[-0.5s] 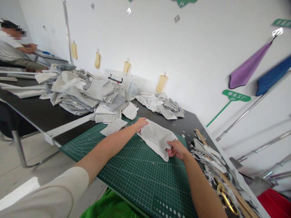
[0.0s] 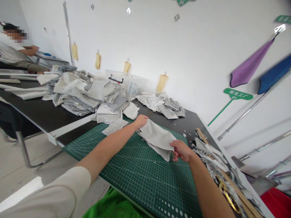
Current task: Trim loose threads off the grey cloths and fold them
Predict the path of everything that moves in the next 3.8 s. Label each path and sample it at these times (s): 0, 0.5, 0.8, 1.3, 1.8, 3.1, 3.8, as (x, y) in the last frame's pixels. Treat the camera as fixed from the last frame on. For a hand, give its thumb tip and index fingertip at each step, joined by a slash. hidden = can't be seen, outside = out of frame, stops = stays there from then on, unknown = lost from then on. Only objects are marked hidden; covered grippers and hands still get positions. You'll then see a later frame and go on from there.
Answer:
light grey cloth: (156, 138) (156, 141) (159, 144) (156, 141) (157, 140) (162, 144) (170, 150)
left hand: (148, 121)/(148, 119) (145, 122)/(143, 121) (153, 127)/(155, 125) (155, 135)/(154, 130) (148, 129)/(145, 126) (159, 134)/(161, 131) (169, 155)/(169, 147)
right hand: (169, 144)/(172, 147) (167, 152)/(171, 165) (175, 140)/(175, 145) (161, 142)/(165, 137) (161, 142)/(165, 137) (188, 139)/(181, 137) (180, 139)/(182, 139)

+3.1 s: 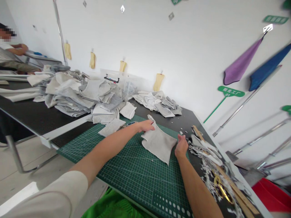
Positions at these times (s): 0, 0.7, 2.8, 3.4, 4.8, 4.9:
light grey cloth: (159, 142) (166, 147) (166, 146) (164, 147) (152, 136) (151, 136)
left hand: (156, 132)/(157, 130) (165, 152)/(166, 144) (173, 157)/(173, 149) (176, 165)/(173, 155) (143, 122)/(143, 121) (142, 122)/(141, 121)
right hand: (184, 136)/(177, 135) (177, 136)/(178, 136) (173, 136)/(172, 136) (174, 135)/(172, 135) (157, 139)/(157, 136) (154, 145)/(155, 139)

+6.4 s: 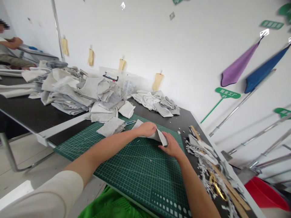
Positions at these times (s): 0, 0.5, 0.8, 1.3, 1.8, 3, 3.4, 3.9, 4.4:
light grey cloth: (153, 133) (153, 135) (153, 133) (150, 133) (149, 133) (163, 130) (163, 124) (158, 134) (161, 130)
left hand: (156, 129)/(156, 131) (157, 134)/(162, 129) (160, 136)/(163, 135) (162, 138)/(165, 135) (165, 137)/(162, 137) (150, 102)/(148, 104) (131, 86)/(128, 90) (136, 92)/(135, 91) (131, 90)/(132, 94)
right hand: (160, 147)/(161, 132) (168, 136)/(166, 141) (168, 135)/(167, 142) (168, 135)/(166, 142) (168, 133)/(165, 134) (196, 129)/(195, 131) (214, 130)/(214, 133) (208, 126)/(204, 130) (201, 129)/(207, 124)

